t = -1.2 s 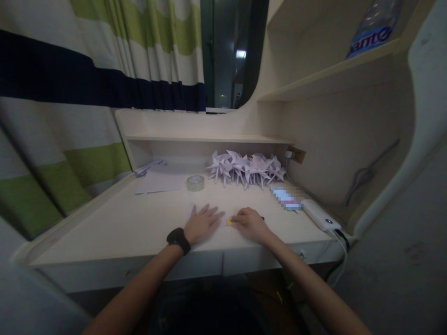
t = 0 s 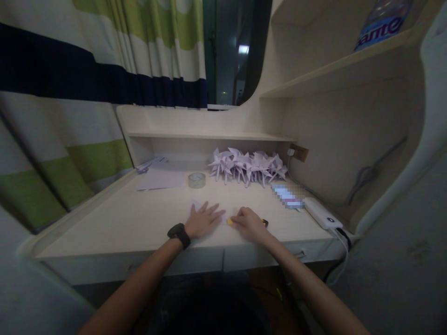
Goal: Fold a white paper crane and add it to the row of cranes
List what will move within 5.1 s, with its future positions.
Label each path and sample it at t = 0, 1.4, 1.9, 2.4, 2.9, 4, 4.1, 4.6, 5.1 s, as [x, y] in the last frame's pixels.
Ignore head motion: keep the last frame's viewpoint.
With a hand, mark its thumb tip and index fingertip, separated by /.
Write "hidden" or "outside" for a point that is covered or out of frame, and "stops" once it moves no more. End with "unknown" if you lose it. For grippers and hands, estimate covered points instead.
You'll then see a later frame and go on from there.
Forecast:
yellow utility knife: [246, 222] [244, 225] [245, 227] [245, 227] [243, 229] [241, 227] [243, 227] [257, 222] [259, 219]
white paper folded into a triangle: [219, 217] [218, 218] [218, 219] [218, 220] [217, 220] [214, 219] [214, 219] [214, 219] [207, 219]
left hand: [222, 219]/[226, 211] [213, 220]/[216, 209] unknown
right hand: [233, 223]/[230, 221] [231, 225]/[230, 226] [233, 227]/[231, 228] [233, 228]/[230, 227] [230, 229]/[228, 228] [229, 228]/[227, 226] [230, 228]/[229, 226] [250, 224]/[247, 221] [253, 220]/[250, 217]

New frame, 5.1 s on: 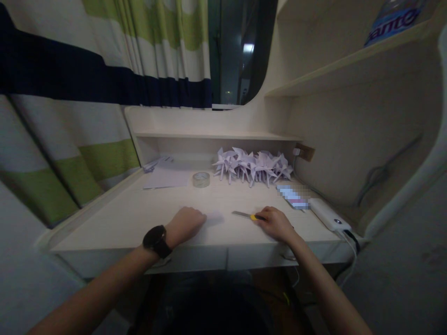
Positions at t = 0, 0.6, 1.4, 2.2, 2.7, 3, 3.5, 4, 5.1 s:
yellow utility knife: [263, 219] [272, 223] [272, 223] [249, 217] [245, 220] [244, 221] stops
white paper folded into a triangle: [211, 218] [215, 196] [220, 208] [216, 209] [217, 210] [217, 212] [219, 214] [218, 215] [218, 217]
left hand: [201, 219]/[199, 226] [210, 206]/[212, 210] [215, 213]/[211, 208] [211, 207]/[207, 210] [211, 207]/[206, 213] [211, 207]/[206, 214] [222, 219]/[228, 209] [223, 221]/[228, 213] [220, 217]/[227, 210]
right hand: [257, 220]/[254, 217] [230, 204]/[230, 201] [228, 208]/[231, 208] [242, 218]/[239, 214] [239, 222]/[234, 217] [238, 224]/[232, 220] [237, 224]/[233, 218] [235, 225]/[232, 221] [237, 226]/[233, 223]

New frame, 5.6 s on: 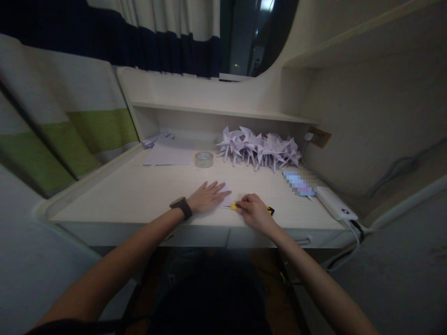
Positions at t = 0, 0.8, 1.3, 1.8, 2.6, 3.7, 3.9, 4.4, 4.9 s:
yellow utility knife: [249, 208] [253, 205] [266, 201] [273, 200] [275, 188] stops
white paper folded into a triangle: [220, 199] [220, 192] [219, 188] [220, 181] [222, 171] [235, 160] [235, 160] [235, 160] hidden
white paper strip: hidden hidden hidden [205, 205] [205, 205] [210, 206] [207, 206] [209, 189] [217, 166]
left hand: [224, 198]/[231, 192] [220, 200]/[218, 180] [222, 201]/[218, 181] unknown
right hand: [239, 210]/[235, 207] [245, 209]/[240, 204] [261, 204]/[255, 199] [268, 203]/[262, 200] [233, 176]/[231, 174] [208, 208]/[210, 198] [208, 213]/[207, 203] [218, 184]/[219, 185] [230, 167]/[233, 167]

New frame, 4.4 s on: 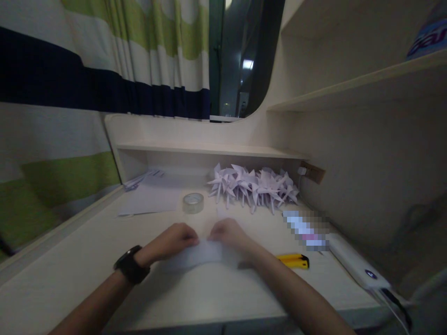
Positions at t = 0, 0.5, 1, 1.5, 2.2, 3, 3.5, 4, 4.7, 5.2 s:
white paper strip: [196, 253] [206, 216] [212, 214] [210, 217] [209, 211] [201, 231] [198, 228] [207, 213] stops
left hand: [199, 240]/[191, 251] [199, 213]/[199, 217] [207, 223]/[207, 225] [203, 220]/[202, 201] [196, 211]/[198, 208] [202, 228]/[207, 230] [199, 221]/[204, 221] [202, 217]/[203, 208] [206, 220]/[207, 222] [206, 218]/[206, 219]
right hand: [208, 239]/[210, 239] [222, 216]/[226, 213] [218, 216]/[222, 216] [221, 218]/[218, 220] [222, 211]/[224, 216] [218, 229]/[210, 224] [211, 229]/[208, 224] [218, 217]/[217, 215] stops

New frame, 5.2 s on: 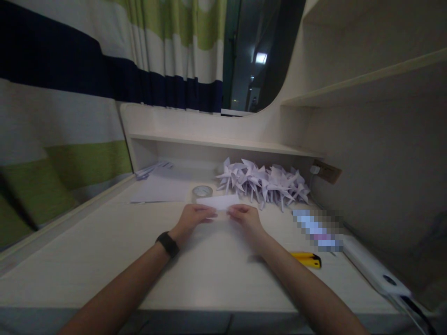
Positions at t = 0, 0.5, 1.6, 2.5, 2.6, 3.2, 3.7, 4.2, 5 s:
yellow utility knife: [296, 259] [296, 259] [296, 259] [287, 258] [287, 259] [256, 238] [209, 222] stops
white paper strip: [219, 203] [217, 202] [211, 228] [200, 245] stops
left hand: [216, 210]/[215, 211] [216, 209]/[214, 206] [195, 229]/[198, 224] [194, 208]/[195, 209] [190, 206]/[193, 206] [181, 201]/[184, 197] stops
right hand: [230, 209]/[230, 208] [231, 207]/[232, 207] [228, 214]/[227, 216] [283, 262]/[276, 249] [283, 268]/[276, 256] [246, 237]/[245, 228] [199, 216]/[203, 209] [195, 217]/[199, 212] [198, 219]/[199, 215]

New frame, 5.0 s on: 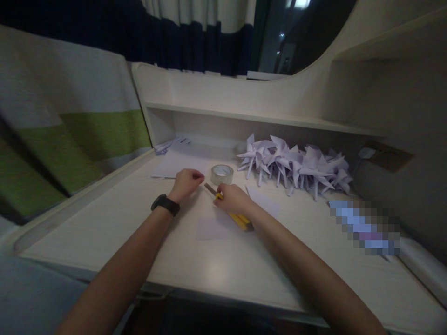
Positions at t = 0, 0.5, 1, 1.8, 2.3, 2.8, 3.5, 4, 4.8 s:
yellow utility knife: [230, 208] [235, 184] [240, 181] [304, 227] stops
white paper strip: [220, 228] [220, 228] [220, 228] [220, 228] [220, 228] [220, 228] [234, 227] [233, 226] [230, 228]
left hand: [202, 178]/[203, 178] [200, 180]/[202, 178] [194, 177]/[198, 176] [234, 195]/[235, 192] [236, 202]/[241, 204] [238, 206]/[242, 209] [231, 221]/[227, 211] [224, 230]/[224, 217] [225, 240]/[220, 220]
right hand: [218, 200]/[220, 195] [225, 181]/[225, 173] [228, 175]/[231, 167] [291, 211]/[291, 208] [243, 211]/[240, 183] [239, 211]/[234, 191] [253, 194]/[248, 182] [243, 208]/[240, 194] [240, 224]/[228, 206]

